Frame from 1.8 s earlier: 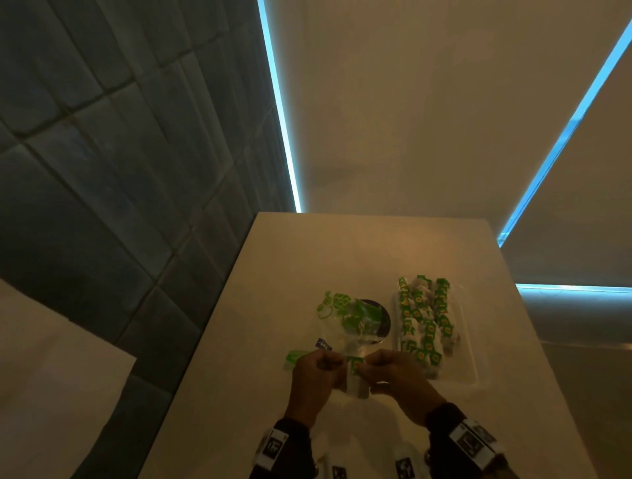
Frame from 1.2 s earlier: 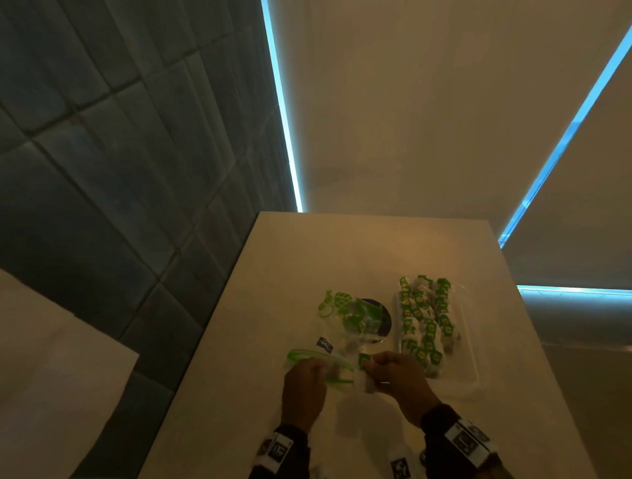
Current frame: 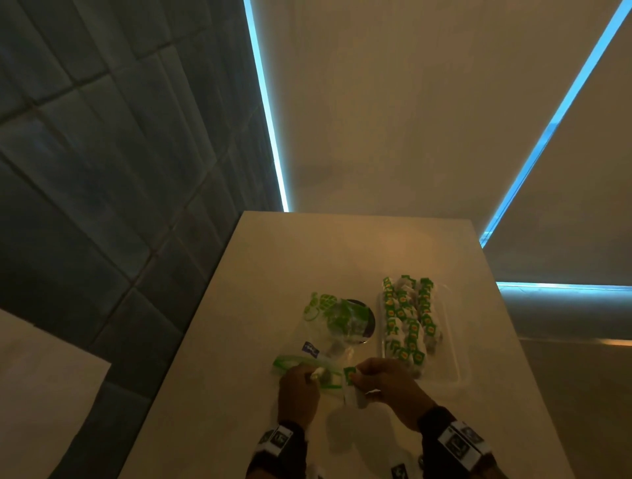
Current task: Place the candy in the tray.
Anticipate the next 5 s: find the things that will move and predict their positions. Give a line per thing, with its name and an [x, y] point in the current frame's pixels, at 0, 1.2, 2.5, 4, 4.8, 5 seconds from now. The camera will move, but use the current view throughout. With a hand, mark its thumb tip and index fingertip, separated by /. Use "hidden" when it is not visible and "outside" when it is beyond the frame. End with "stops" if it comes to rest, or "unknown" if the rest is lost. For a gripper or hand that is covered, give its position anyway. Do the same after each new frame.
green and white wrapped candy: [353, 383] [346, 359] [437, 348] stops
left hand: [314, 378]/[318, 379] [340, 361]/[337, 358] [326, 399]/[328, 379] [341, 388]/[345, 397] [334, 385]/[337, 381] [336, 381]/[336, 379]
right hand: [353, 377]/[360, 383] [349, 354]/[350, 344] [438, 351]/[449, 345] [354, 364]/[352, 374] [339, 381]/[343, 372] [345, 385]/[347, 377]

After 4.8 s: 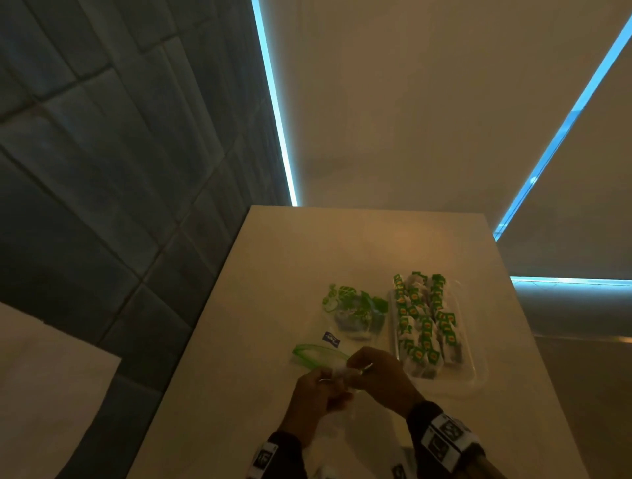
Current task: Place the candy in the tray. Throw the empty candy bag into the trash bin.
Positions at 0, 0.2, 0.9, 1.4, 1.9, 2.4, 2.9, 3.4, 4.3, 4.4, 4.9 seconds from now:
clear zip bag with green print: [344, 331] [344, 331] [344, 331] [344, 331] [344, 331] [344, 331] [344, 331] [344, 331] [345, 332] [345, 331] [333, 347]
green and white wrapped candy: [345, 375] [347, 373] [352, 374] [351, 375] [354, 371] [362, 358] [359, 358] [387, 352] [451, 359] [451, 360] hidden
left hand: [342, 382]/[344, 379] [344, 379]/[344, 377] [326, 352]/[326, 368] [346, 359]/[355, 361] [346, 360]/[364, 354] [359, 361]/[366, 363] [356, 354]/[360, 352] [363, 354]/[363, 346] [340, 354]/[331, 370] [341, 352]/[331, 371] [309, 372]/[311, 373]
right hand: [347, 379]/[351, 370] [353, 383]/[355, 375] [355, 364]/[353, 365] [352, 367]/[353, 362] [355, 363]/[357, 357] [362, 355]/[368, 353] [359, 354]/[363, 352] [387, 361]/[393, 365] [453, 360]/[470, 348] [451, 359]/[466, 351] [389, 332]/[389, 327]

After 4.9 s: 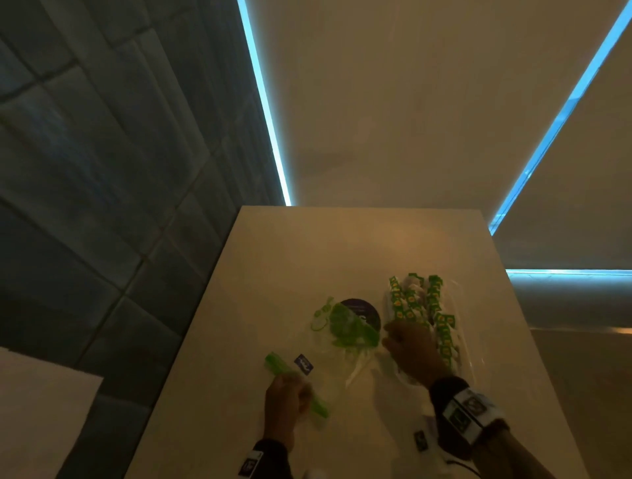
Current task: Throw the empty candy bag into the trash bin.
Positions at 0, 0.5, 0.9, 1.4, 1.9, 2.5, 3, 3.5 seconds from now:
clear zip bag with green print: [328, 356] [318, 380] [343, 366] [354, 379] [355, 363] [356, 335] [367, 386] [368, 392]
left hand: [303, 382]/[306, 383] [283, 376]/[286, 384] [308, 358]/[307, 349] [289, 377]/[302, 385] [360, 385]/[360, 379] [363, 364]/[361, 359] [329, 356]/[351, 361] [362, 398]/[353, 369]
right hand: [385, 339]/[386, 333] [344, 369]/[341, 366] [369, 360]/[358, 346] [408, 348]/[404, 353] [412, 292]/[384, 294] [366, 328]/[354, 329] [382, 346]/[370, 351] [375, 392]/[369, 380]

